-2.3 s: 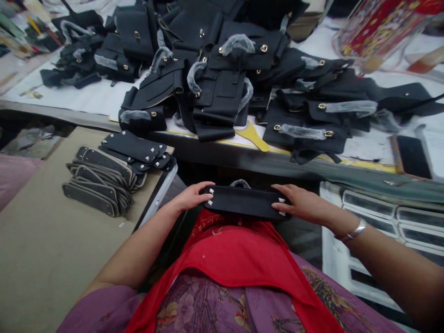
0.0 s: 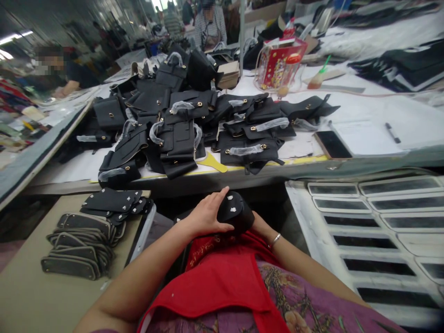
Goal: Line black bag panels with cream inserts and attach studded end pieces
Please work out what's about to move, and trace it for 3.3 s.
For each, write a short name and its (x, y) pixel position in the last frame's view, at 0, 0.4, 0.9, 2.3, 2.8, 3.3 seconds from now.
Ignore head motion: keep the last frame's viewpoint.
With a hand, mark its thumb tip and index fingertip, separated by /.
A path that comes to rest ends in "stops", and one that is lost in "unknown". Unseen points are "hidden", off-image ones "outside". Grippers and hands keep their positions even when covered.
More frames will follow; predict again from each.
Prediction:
black handbag with studded base: (229, 213) (202, 204) (130, 236) hidden hidden hidden
left hand: (230, 228)/(228, 187) (192, 206)/(177, 175) (100, 252)/(98, 240) (227, 224)/(223, 203) unknown
right hand: (236, 217)/(232, 213) (252, 223)/(248, 221) (127, 249)/(135, 229) unknown

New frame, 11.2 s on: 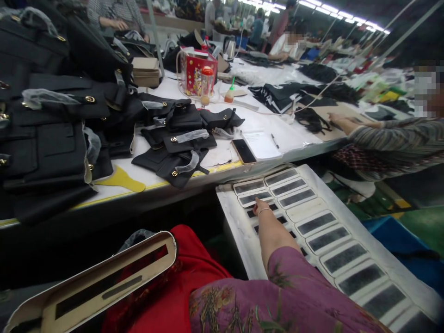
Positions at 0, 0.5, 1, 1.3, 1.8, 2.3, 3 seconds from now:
black bag insert with cream-edged base: (254, 197) (277, 205) (217, 210) outside (40, 283) (42, 323) (92, 283)
right hand: (256, 196)/(255, 198) (276, 205)/(271, 202) (236, 206)/(230, 202) (60, 249)/(66, 228) (109, 278)/(68, 226) (83, 325)/(38, 311) (87, 247)/(94, 234)

